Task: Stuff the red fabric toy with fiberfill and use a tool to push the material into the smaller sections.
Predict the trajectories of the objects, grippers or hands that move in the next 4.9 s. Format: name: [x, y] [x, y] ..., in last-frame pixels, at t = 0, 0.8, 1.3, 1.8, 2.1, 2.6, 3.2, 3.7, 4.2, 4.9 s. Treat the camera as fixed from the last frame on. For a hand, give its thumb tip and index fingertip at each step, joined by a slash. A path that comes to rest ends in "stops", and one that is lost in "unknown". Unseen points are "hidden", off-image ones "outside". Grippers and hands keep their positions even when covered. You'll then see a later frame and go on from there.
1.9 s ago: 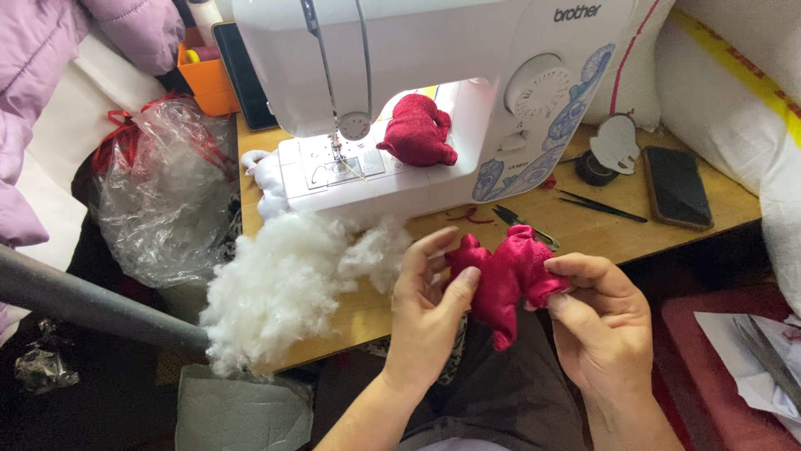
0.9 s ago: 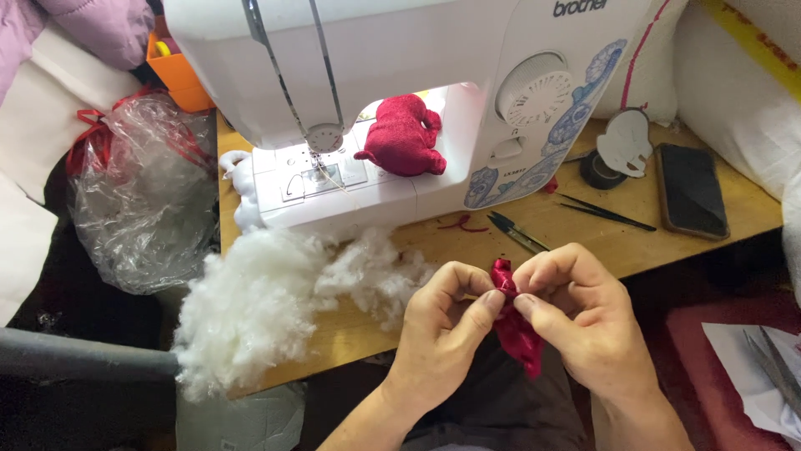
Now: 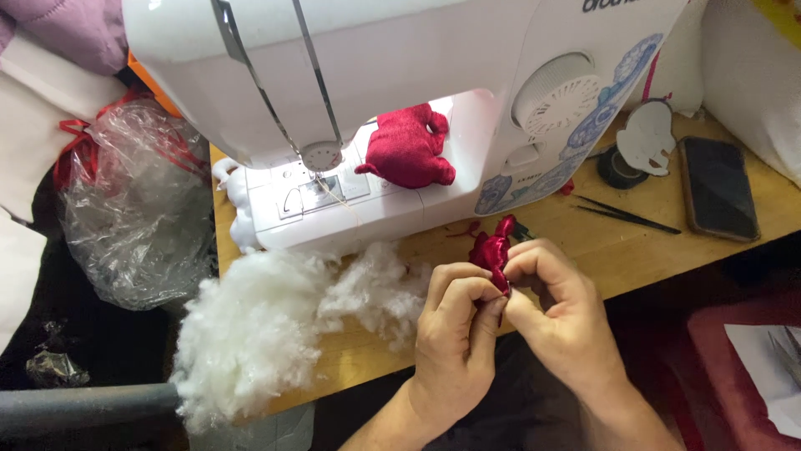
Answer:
red satin toy shell: [492, 256] [494, 269] [492, 263] [539, 260] [509, 274] [488, 262] [503, 244] [490, 242] [422, 236] [472, 238]
small white fiberfill clump: [376, 293] [376, 293] [376, 293] [376, 293] [413, 291] [165, 356] [467, 364] [459, 397] [484, 288] [464, 327]
large white fiberfill pile: [248, 333] [248, 333] [248, 333] [248, 333] [248, 333] [240, 284] [250, 378] stops
left hand: [493, 297]/[496, 296] [494, 316]/[498, 315] [486, 313]/[488, 310] [399, 307]/[394, 282] [389, 303]/[403, 289] [235, 347]/[170, 283] [480, 319]/[470, 260] [486, 334]/[479, 318] [507, 300]/[490, 281] [461, 303]/[460, 264]
right hand: [516, 297]/[510, 290] [509, 299]/[507, 290] [505, 298]/[500, 289] [577, 245]/[582, 240] [540, 268]/[538, 255] [510, 266]/[510, 263] [497, 264]/[495, 264] [507, 254]/[507, 247] [485, 254]/[482, 248] [481, 253]/[486, 250]

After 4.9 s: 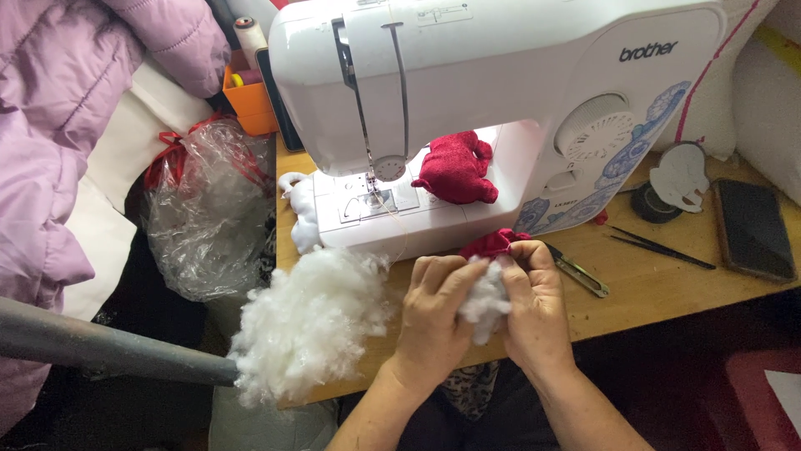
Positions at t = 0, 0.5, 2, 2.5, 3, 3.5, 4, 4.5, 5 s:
left hand: [483, 298]/[484, 263] [489, 293]/[489, 287] [473, 283]/[460, 265] [477, 282]/[464, 265] [468, 281]/[492, 273] [470, 284]/[469, 254] [473, 272]/[485, 273] [478, 283]/[479, 261] [464, 284]/[466, 258]
right hand: [503, 259]/[508, 256] [497, 263]/[494, 256] [494, 277]/[488, 265] [494, 282]/[490, 279] [501, 273]/[501, 265] [496, 284]/[490, 276] [494, 278]/[488, 272] [497, 272]/[490, 266] [498, 266]/[494, 263]

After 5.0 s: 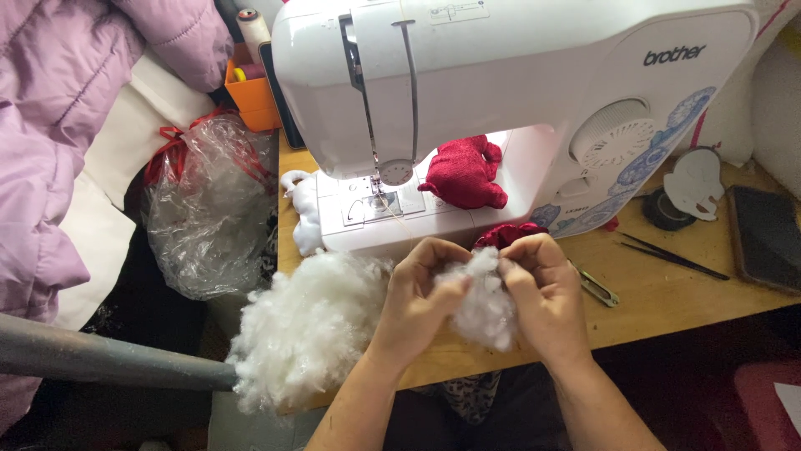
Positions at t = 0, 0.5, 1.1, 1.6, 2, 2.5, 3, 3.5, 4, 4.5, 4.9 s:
red satin toy shell: [508, 236] [514, 237] [504, 242] [507, 241] [489, 248] [485, 249] [484, 255] [483, 253] [487, 248] [492, 245] [490, 254]
small white fiberfill clump: [482, 301] [492, 307] [487, 315] [485, 311] [482, 325] [479, 303] [473, 317] [486, 318] [478, 315] [479, 310] [464, 322]
left hand: [469, 284]/[471, 257] [469, 315]/[498, 253] [473, 278]/[474, 265] [475, 267]/[484, 269] [471, 276]/[474, 259] [466, 313]/[458, 260] [476, 280]/[465, 274] [466, 275]/[478, 269] [468, 280]/[477, 275] [455, 290]/[478, 268] [457, 280]/[458, 252]
right hand: [504, 266]/[500, 262] [496, 267]/[497, 254] [492, 277]/[486, 275] [501, 276]/[494, 271] [490, 286]/[482, 275] [496, 266]/[495, 267] [494, 285]/[485, 277] [499, 277]/[488, 275] [495, 277]/[486, 273] [505, 279]/[491, 272] [485, 291]/[478, 282]

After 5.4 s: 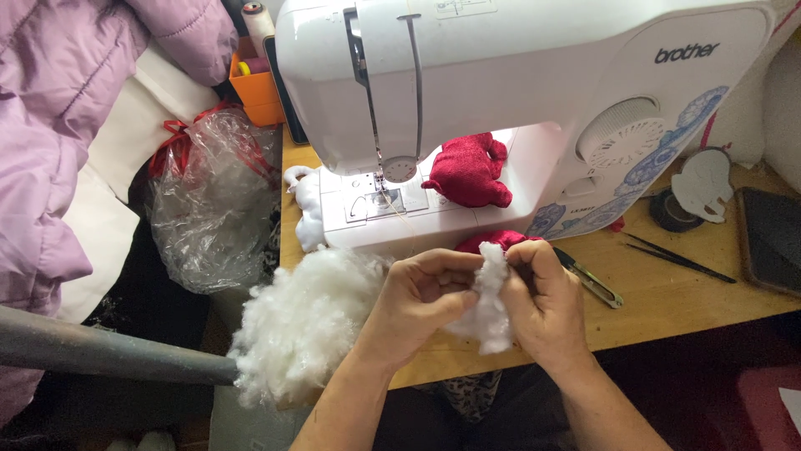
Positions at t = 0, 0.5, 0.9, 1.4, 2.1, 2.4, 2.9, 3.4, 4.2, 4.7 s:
red satin toy shell: [501, 242] [497, 253] [486, 251] [499, 255] [504, 248] [495, 251] [503, 249] [518, 244] [502, 246] [513, 250]
small white fiberfill clump: [487, 304] [482, 322] [489, 320] [478, 322] [490, 311] [480, 311] [472, 315] [480, 305] [477, 316] [485, 303]
left hand: [478, 299]/[484, 264] [468, 281]/[471, 267] [472, 281]/[486, 272] [485, 274]/[476, 269] [485, 319]/[492, 270] [473, 278]/[491, 272] [470, 281]/[463, 272] [458, 295]/[484, 278] [471, 275]/[456, 281] [471, 292]/[490, 272]
right hand: [510, 275]/[506, 266] [508, 287]/[496, 281] [508, 287]/[497, 279] [506, 289]/[496, 281] [506, 280]/[503, 271] [508, 283]/[501, 281] [496, 293]/[491, 290] [513, 285]/[504, 273] [504, 288]/[499, 281] [508, 290]/[503, 285]

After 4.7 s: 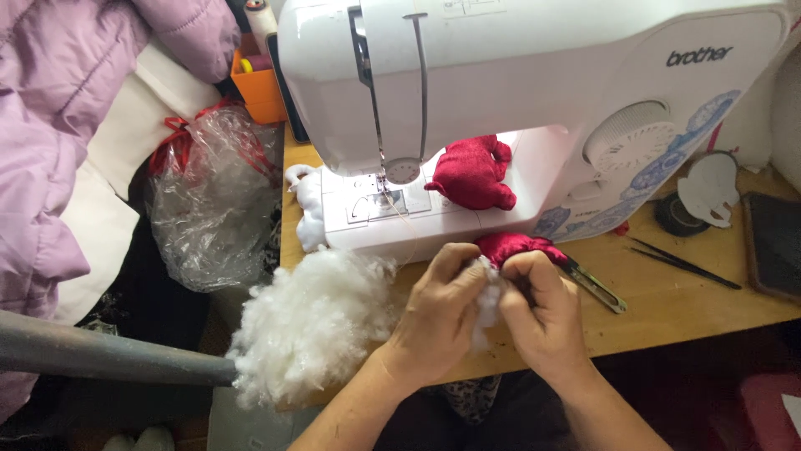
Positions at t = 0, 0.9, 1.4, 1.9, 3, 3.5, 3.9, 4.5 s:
small white fiberfill clump: [487, 301] [485, 293] [469, 300] [482, 312] [489, 292] [490, 284] [476, 296] [482, 310]
left hand: [473, 290]/[492, 270] [498, 310]/[496, 291] [474, 269]/[462, 256] [495, 285]/[491, 245] [478, 294]/[493, 266] [471, 269]/[483, 275] [486, 275]/[483, 277] [477, 276]/[485, 277]
right hand: [509, 289]/[504, 283] [507, 285]/[501, 281] [496, 277]/[491, 277] [512, 284]/[506, 284] [505, 279]/[503, 278] [511, 280]/[508, 277] [507, 284]/[502, 282] [501, 286]/[501, 287]

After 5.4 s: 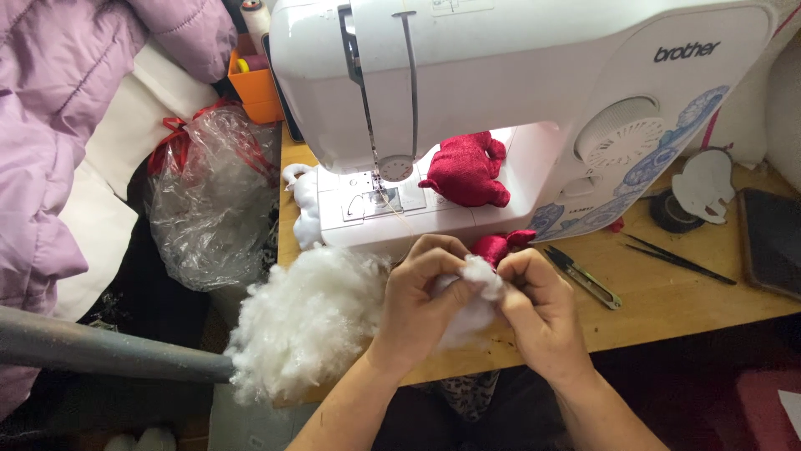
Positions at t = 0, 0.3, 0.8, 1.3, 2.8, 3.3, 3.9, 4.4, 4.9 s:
red satin toy shell: [498, 247] [492, 246] [508, 240] [501, 238] [497, 240] [486, 251] [499, 237] [491, 238] [485, 237]
small white fiberfill clump: [476, 298] [466, 313] [485, 288] [496, 285] [479, 291] [473, 283] [489, 273] [471, 261] [447, 260]
left hand: [480, 279]/[470, 279] [466, 280]/[466, 264] [475, 304]/[489, 274] [501, 330]/[474, 265] [456, 282]/[482, 269] [457, 280]/[480, 274] [472, 282]/[487, 273] [479, 268]/[485, 277] [465, 265]/[452, 252]
right hand: [504, 288]/[497, 289] [492, 290]/[491, 291] [504, 282]/[505, 283] [532, 251]/[539, 258] [499, 278]/[497, 284] [496, 282]/[493, 284] [505, 277]/[503, 279] [494, 273]/[495, 276] [487, 282]/[488, 283]

